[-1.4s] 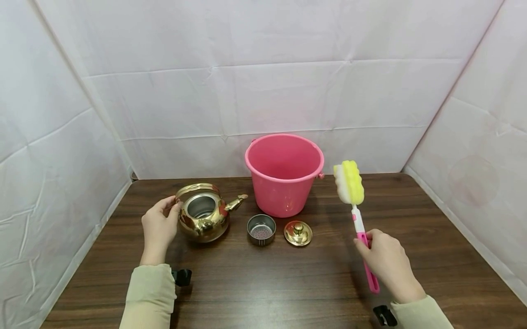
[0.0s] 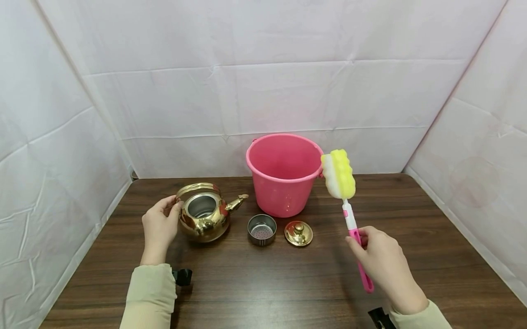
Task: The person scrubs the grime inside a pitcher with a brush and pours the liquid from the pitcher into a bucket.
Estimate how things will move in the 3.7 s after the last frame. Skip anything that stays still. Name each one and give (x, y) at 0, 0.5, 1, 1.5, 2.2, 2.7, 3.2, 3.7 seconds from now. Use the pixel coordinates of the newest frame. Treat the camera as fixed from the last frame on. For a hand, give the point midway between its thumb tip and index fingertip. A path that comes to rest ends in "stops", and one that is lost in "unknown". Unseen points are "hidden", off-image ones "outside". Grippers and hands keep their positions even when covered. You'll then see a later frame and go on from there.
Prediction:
sponge brush with pink and white handle: (348, 215) (340, 216) (334, 218) (325, 219) (310, 221) (298, 222) (288, 223) (280, 227)
right hand: (350, 233) (342, 235) (336, 236) (329, 239) (316, 240) (306, 243) (298, 246) (293, 249)

